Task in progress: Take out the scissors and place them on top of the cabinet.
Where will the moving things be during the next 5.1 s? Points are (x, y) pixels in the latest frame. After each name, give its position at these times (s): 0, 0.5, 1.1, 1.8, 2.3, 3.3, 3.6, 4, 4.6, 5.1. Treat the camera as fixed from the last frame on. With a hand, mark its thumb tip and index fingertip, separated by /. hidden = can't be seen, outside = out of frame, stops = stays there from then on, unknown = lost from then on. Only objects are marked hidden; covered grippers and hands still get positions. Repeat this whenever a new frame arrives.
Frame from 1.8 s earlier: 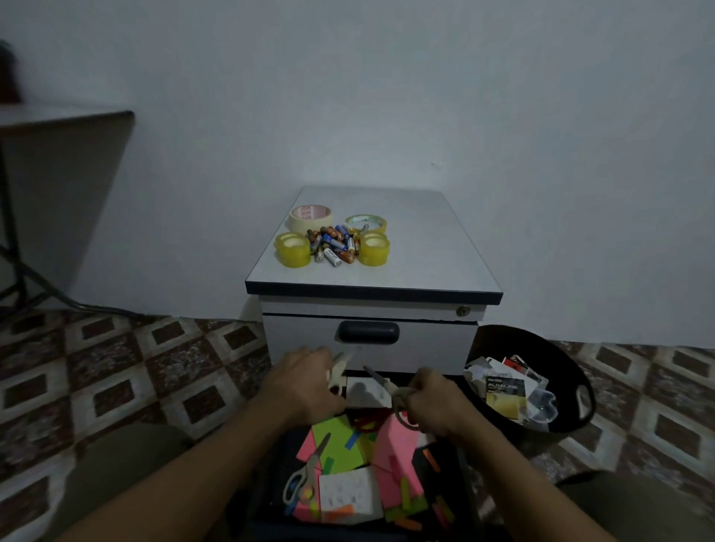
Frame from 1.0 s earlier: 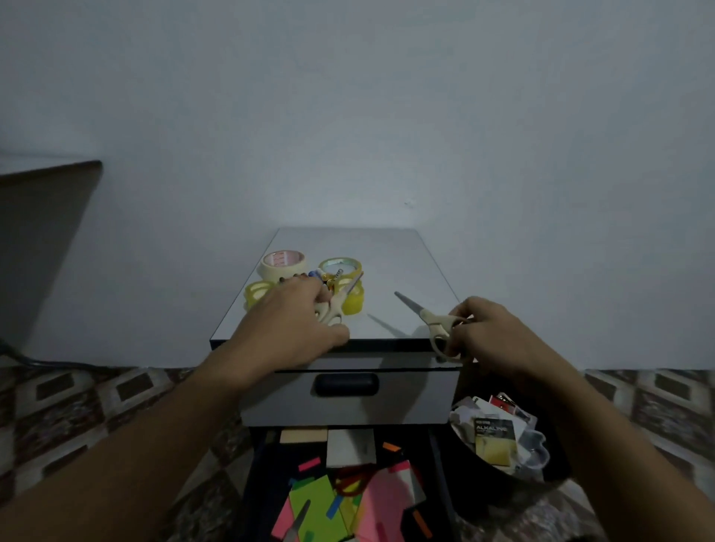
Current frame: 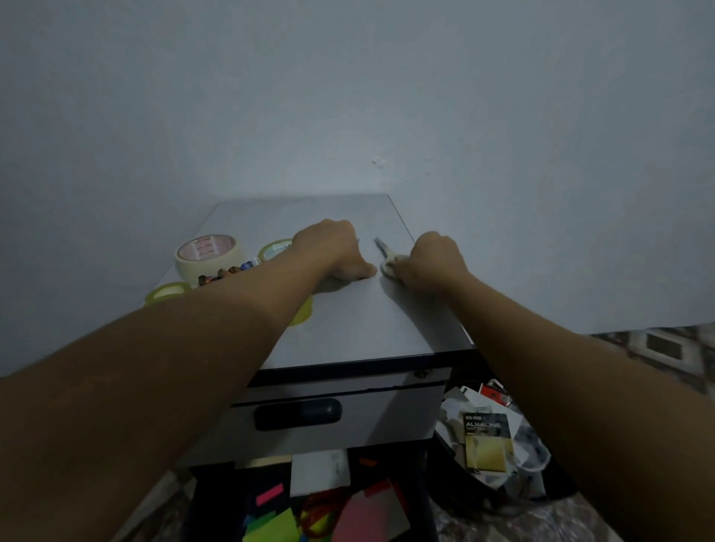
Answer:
white-handled scissors: outside outside outside outside outside outside outside outside (171, 514) (239, 312)
red-handled scissors: (322, 515) (322, 515) (322, 515) (322, 515) (322, 515) outside outside outside (352, 505) (401, 343)
left hand: (377, 269)/(341, 246) (354, 246)/(335, 234) (289, 302)/(285, 297) (257, 514)/(246, 534) outside outside outside outside (204, 489)/(183, 481) (253, 315)/(230, 315)
right hand: (390, 262)/(418, 261) (397, 257)/(416, 266) (371, 317)/(371, 313) (331, 515)/(334, 530) (327, 521)/outside (335, 537)/outside (334, 539)/outside outside/(354, 525) (350, 508)/(364, 472) (412, 341)/(426, 325)

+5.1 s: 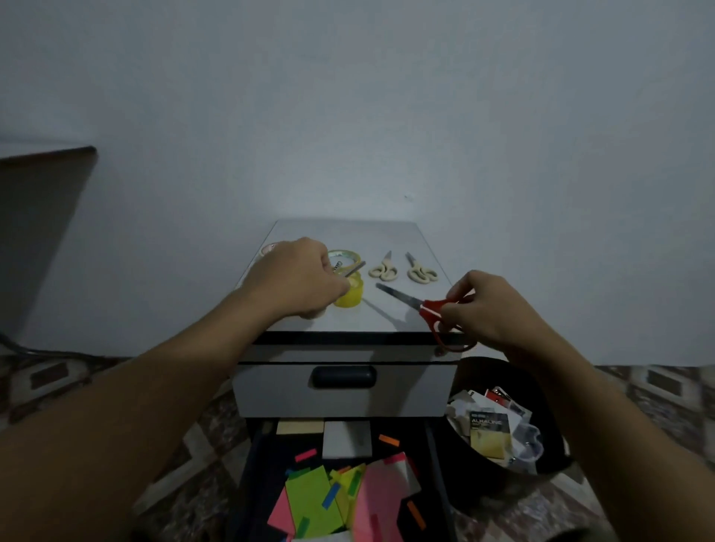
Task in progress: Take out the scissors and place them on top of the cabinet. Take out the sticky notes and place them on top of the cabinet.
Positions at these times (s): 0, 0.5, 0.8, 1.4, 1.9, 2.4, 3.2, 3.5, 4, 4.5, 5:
white-handled scissors: (344, 275) (385, 245) (374, 268) (377, 273) (376, 272) stops
red-handled scissors: (431, 312) (437, 271) (420, 268) (414, 270) stops
white printed-back sticky note pad: (326, 538) (326, 538) (326, 538) (326, 538) (326, 538) (326, 538) (326, 538) (326, 538) (326, 538) (326, 538) outside
left hand: (342, 283)/(327, 283) (385, 252)/(373, 249) (390, 250)/(377, 245) (390, 260)/(380, 253) (392, 255)/(377, 253) (387, 244)/(374, 244) (355, 315)/(347, 318) (345, 386)/(335, 392) (314, 501)/(298, 511) outside/(307, 524) outside/(306, 535)
right hand: (439, 310)/(448, 301) (439, 275)/(448, 268) (422, 263)/(430, 260) (419, 265)/(439, 264) (408, 262)/(430, 272) (429, 258)/(437, 264) (398, 328)/(400, 332) (382, 400)/(383, 404) (389, 490)/(396, 502) (375, 515)/(395, 524) (372, 519)/(385, 521)

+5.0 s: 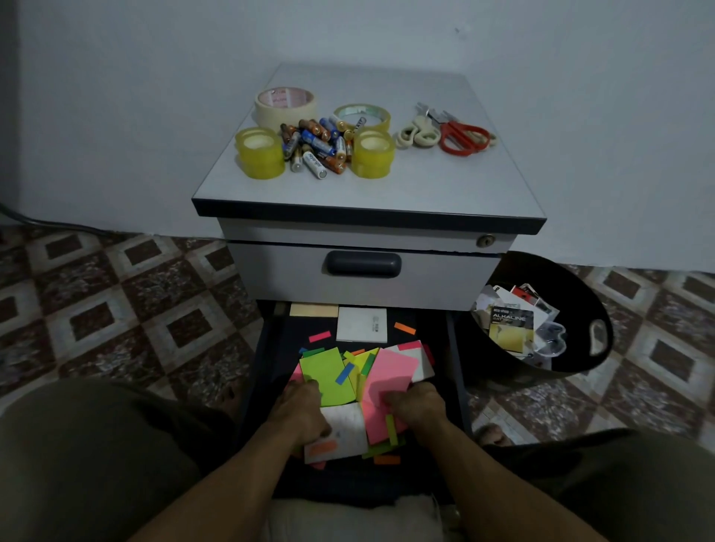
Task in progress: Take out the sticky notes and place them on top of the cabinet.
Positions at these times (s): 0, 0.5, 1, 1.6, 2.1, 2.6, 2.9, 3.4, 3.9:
white printed-back sticky note pad: (337, 432) (327, 427) (325, 413) (334, 399) (334, 402) (331, 397) (332, 397) hidden hidden
rectangular pink sticky note pad: (388, 387) (389, 386) (394, 383) (389, 368) (400, 391) (392, 384) (371, 382) (323, 390) (305, 420)
square pink sticky note pad: (384, 426) (381, 420) (377, 411) (371, 402) (384, 422) (377, 418) (353, 401) (367, 436) (381, 432)
left hand: (329, 433)/(320, 405) (304, 410)/(315, 400) (300, 397)/(306, 378) (324, 374)/(322, 375) (311, 398)/(319, 382) (314, 380)/(315, 370) (320, 372)/(325, 368) (312, 382)/(317, 372) (297, 386)/(306, 388)
right hand: (385, 397)/(397, 399) (401, 405)/(403, 396) (403, 387)/(405, 387) (401, 380)/(397, 367) (413, 391)/(420, 388) (414, 386)/(405, 375) (380, 369)/(376, 365) (363, 403)/(366, 414) (388, 406)/(388, 405)

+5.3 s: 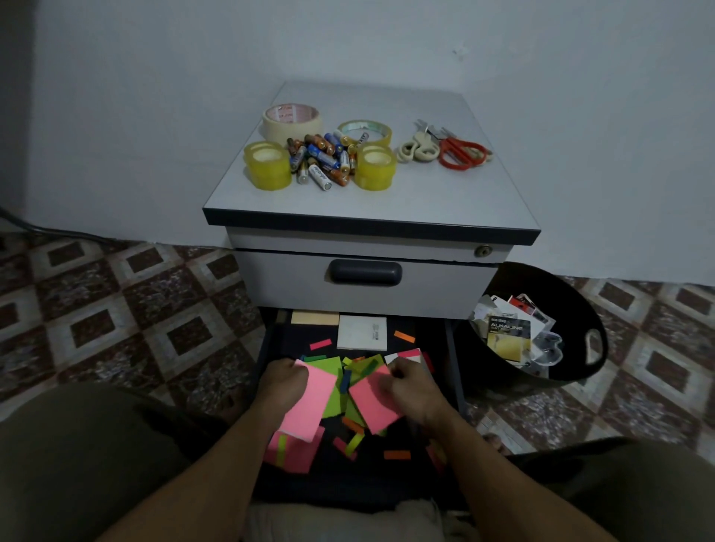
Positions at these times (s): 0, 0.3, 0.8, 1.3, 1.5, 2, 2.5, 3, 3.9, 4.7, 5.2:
rectangular pink sticky note pad: (307, 401) (314, 405) (313, 407) (319, 405) (338, 415) (335, 400) (323, 376) (347, 290) (436, 203) (438, 194) (441, 179)
square pink sticky note pad: (377, 399) (372, 399) (373, 407) (371, 401) (372, 399) (373, 406) (386, 369) (457, 287) (506, 197) (490, 187) (482, 175)
square green sticky note pad: (355, 410) (354, 408) (352, 406) (345, 412) (345, 406) (353, 389) (396, 402) (467, 338) (520, 215) (487, 204) (480, 191)
left hand: (296, 376)/(305, 383) (302, 382)/(312, 386) (300, 388)/(303, 379) (311, 395)/(330, 381) (330, 405)/(343, 389) (325, 394)/(328, 365) (312, 361)/(320, 341) (332, 269)/(345, 240) (439, 163)/(434, 143) (431, 200)/(413, 183) (422, 179)/(418, 171)
right hand: (375, 376)/(379, 382) (382, 388)/(383, 383) (369, 400)/(380, 391) (373, 392)/(368, 382) (373, 393)/(376, 377) (384, 391)/(376, 391) (411, 363)/(399, 371) (486, 277)/(469, 285) (541, 181)/(553, 195) (502, 197)/(503, 183) (496, 184)/(493, 174)

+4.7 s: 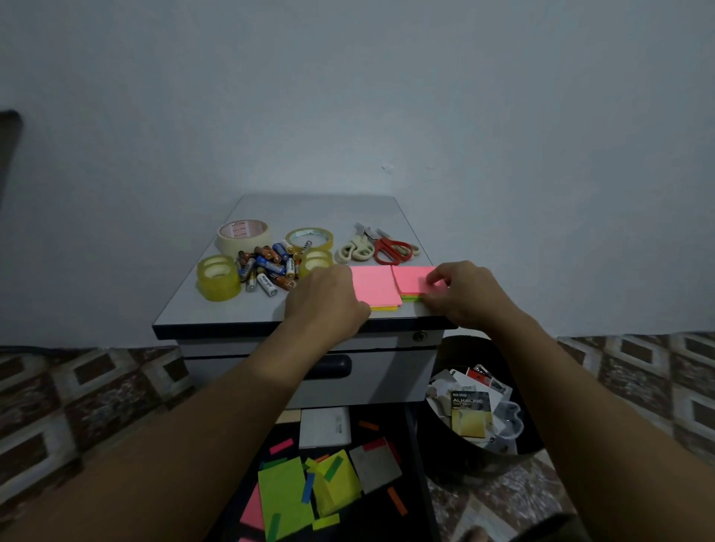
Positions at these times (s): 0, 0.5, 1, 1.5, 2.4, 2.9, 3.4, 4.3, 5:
rectangular pink sticky note pad: (375, 287) (377, 274) (376, 272) (369, 271) stops
square pink sticky note pad: (417, 279) (411, 269) stops
square green sticky note pad: (411, 297) (407, 285) (406, 281) (417, 281) stops
pale yellow sticky note pad: (289, 416) (289, 416) (289, 416) (289, 416) (289, 416) (276, 419) (275, 430) (282, 432) (299, 432)
white sticky note pad: (325, 427) (325, 427) (325, 427) (325, 427) (325, 427) (323, 427) (326, 440) (330, 454) (339, 450)
left hand: (363, 299)/(346, 285) (355, 280)/(349, 275) (357, 276)/(346, 278) (292, 346)/(279, 368) (273, 491)/(272, 467) (290, 443)/(277, 415) (286, 462)/(281, 440) (267, 450)/(255, 437) (278, 443)/(267, 450)
right hand: (425, 289)/(426, 276) (421, 277)/(419, 268) (419, 271)/(424, 260) (389, 328)/(387, 343) (358, 479)/(355, 436) (339, 480)/(330, 434) (339, 482)/(335, 442) (339, 450)/(357, 422) (352, 444)/(353, 442)

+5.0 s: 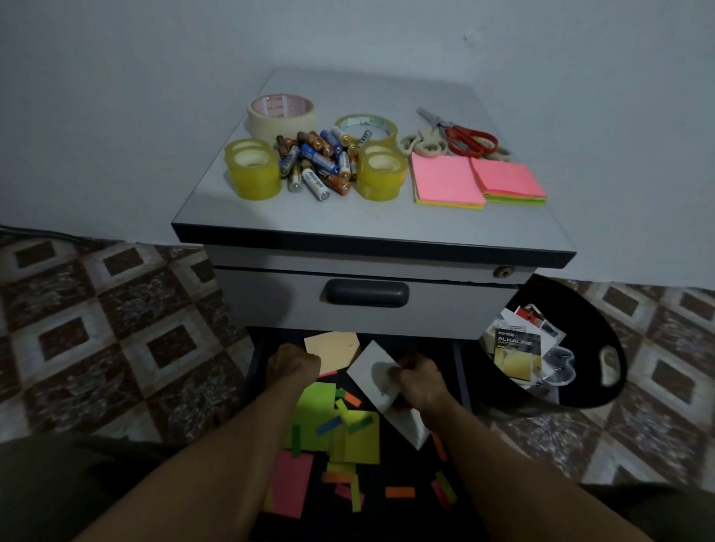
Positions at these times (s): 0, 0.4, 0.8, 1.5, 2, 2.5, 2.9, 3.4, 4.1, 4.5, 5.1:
pale yellow sticky note pad: (332, 350) (337, 348) (339, 347) (359, 450) (394, 454) (390, 410) (394, 409) (425, 397) hidden hidden (406, 417)
white sticky note pad: (377, 375) (380, 387) (383, 387) (368, 416) (395, 406) (372, 438) (374, 439) (400, 422) (401, 445) (377, 449) (381, 441)
rectangular lime green sticky note pad: (312, 417) (312, 417) (312, 417) (312, 417) (312, 417) (317, 418) (317, 419) (312, 392) (316, 406) (336, 431) (331, 433)
left hand: (313, 361)/(301, 365) (328, 365)/(309, 365) (325, 354)/(320, 355) (352, 392)/(357, 390) (303, 400)/(308, 398) (303, 422)/(297, 390) (302, 405)/(305, 402) (295, 377)/(314, 359) (300, 393)/(312, 388) (324, 413)/(332, 414) (314, 420)/(323, 414)
right hand: (392, 373)/(393, 371) (396, 384)/(400, 382) (403, 385)/(400, 383) (392, 414)/(386, 410) (414, 395)/(410, 393) (377, 439)/(378, 427) (381, 436)/(381, 433) (402, 420)/(397, 413) (403, 430)/(411, 423) (385, 439)/(388, 436) (386, 431)/(386, 427)

